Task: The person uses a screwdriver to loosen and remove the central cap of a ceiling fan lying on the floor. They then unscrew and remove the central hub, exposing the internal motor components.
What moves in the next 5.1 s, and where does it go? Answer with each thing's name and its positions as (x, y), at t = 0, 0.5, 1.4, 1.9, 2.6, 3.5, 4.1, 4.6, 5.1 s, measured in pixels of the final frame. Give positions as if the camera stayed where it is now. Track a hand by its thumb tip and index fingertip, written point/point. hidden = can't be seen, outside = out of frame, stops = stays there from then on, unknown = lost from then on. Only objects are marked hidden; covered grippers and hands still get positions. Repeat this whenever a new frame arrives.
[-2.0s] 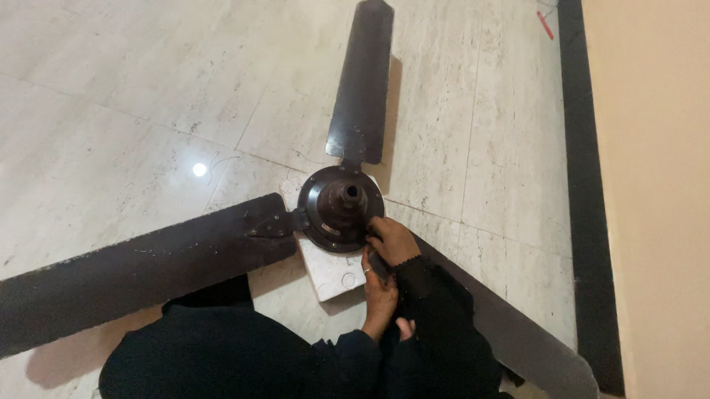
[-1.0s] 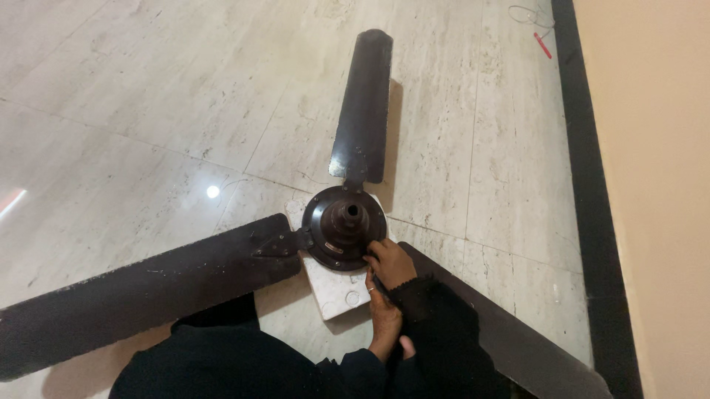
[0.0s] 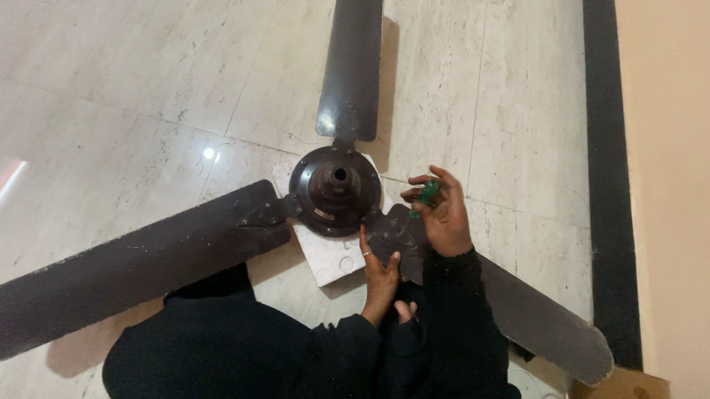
green-handled screwdriver: (426, 196) (372, 204) (383, 202) (396, 194) (374, 203) (370, 206) stops
right hand: (416, 206)/(428, 173) (358, 223)/(365, 216) (363, 221)/(370, 214) (374, 213)/(381, 206) (360, 224)/(364, 217) stops

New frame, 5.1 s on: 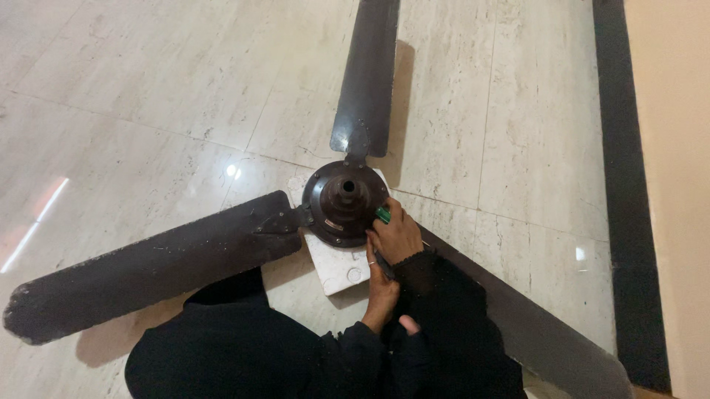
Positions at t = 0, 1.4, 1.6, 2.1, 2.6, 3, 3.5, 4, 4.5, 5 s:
green-handled screwdriver: (382, 215) (386, 213) (426, 205) (504, 224) (390, 209) (383, 211) (382, 210) (378, 212) (376, 222) (378, 218)
right hand: (370, 233)/(378, 226) (376, 229)/(377, 219) (426, 229)/(410, 190) (487, 224)/(552, 212) (376, 215)/(386, 191) (381, 217)/(381, 188) (380, 218)/(376, 186) (378, 221)/(373, 195) (387, 220)/(371, 199) (373, 222)/(376, 202)

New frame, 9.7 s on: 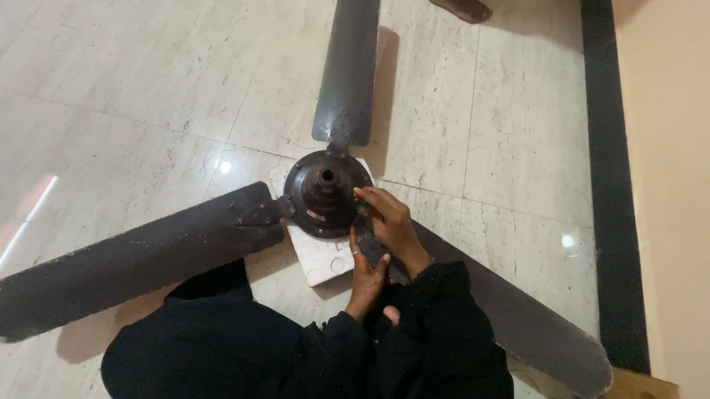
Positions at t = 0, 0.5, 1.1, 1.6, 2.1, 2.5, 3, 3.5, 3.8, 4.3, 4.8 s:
right hand: (368, 207)/(356, 187) (363, 210)/(352, 188) (364, 212)/(349, 192) (365, 209)/(349, 190) (356, 204)/(350, 177) (345, 215)/(343, 192) (347, 216)/(349, 197) (353, 215)/(350, 202) (362, 210)/(351, 192) stops

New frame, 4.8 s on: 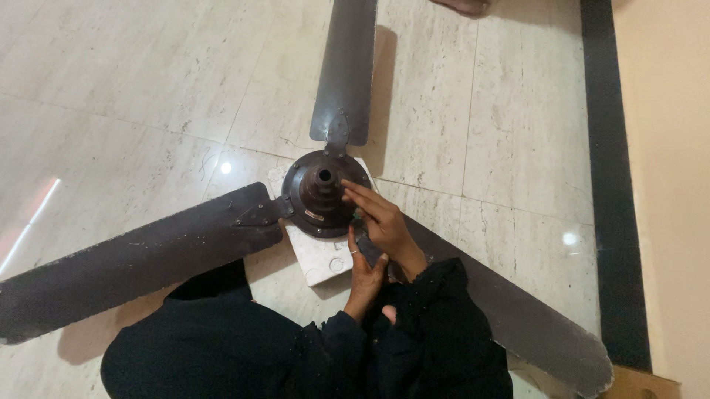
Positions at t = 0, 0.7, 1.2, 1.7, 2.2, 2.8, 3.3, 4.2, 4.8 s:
right hand: (360, 211)/(347, 191) (371, 211)/(349, 199) (366, 209)/(347, 202) (370, 210)/(348, 201) (365, 214)/(345, 205) (361, 215)/(345, 197) (356, 209)/(362, 184) (364, 208)/(355, 189) (366, 208)/(360, 186)

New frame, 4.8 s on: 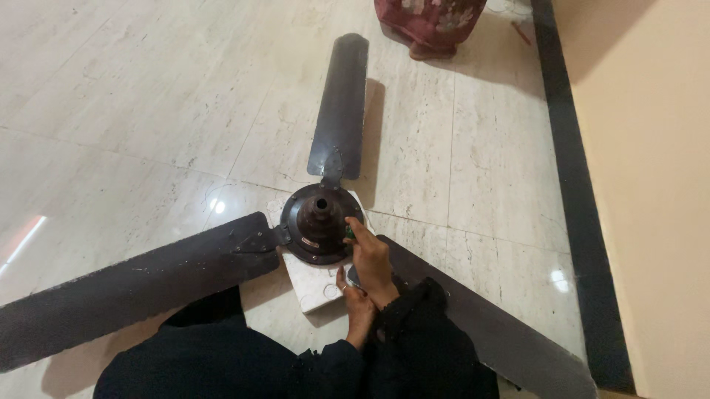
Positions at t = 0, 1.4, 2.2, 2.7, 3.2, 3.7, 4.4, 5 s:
green-handled screwdriver: (349, 234) (375, 219) (358, 219) (346, 222) (339, 225) (354, 204) (354, 214) (362, 220)
left hand: (376, 285)/(340, 265) (358, 268)/(375, 266) (386, 268)/(383, 276) (385, 275)/(384, 275) (382, 272)/(385, 262) (384, 274)/(383, 267) (384, 271)/(386, 276) (385, 270)/(385, 275)
right hand: (354, 238)/(349, 217) (375, 223)/(376, 206) (357, 223)/(355, 204) (353, 218)/(348, 202) (339, 227)/(331, 212) (352, 221)/(347, 201) (350, 220)/(351, 201) (350, 218)/(362, 205)

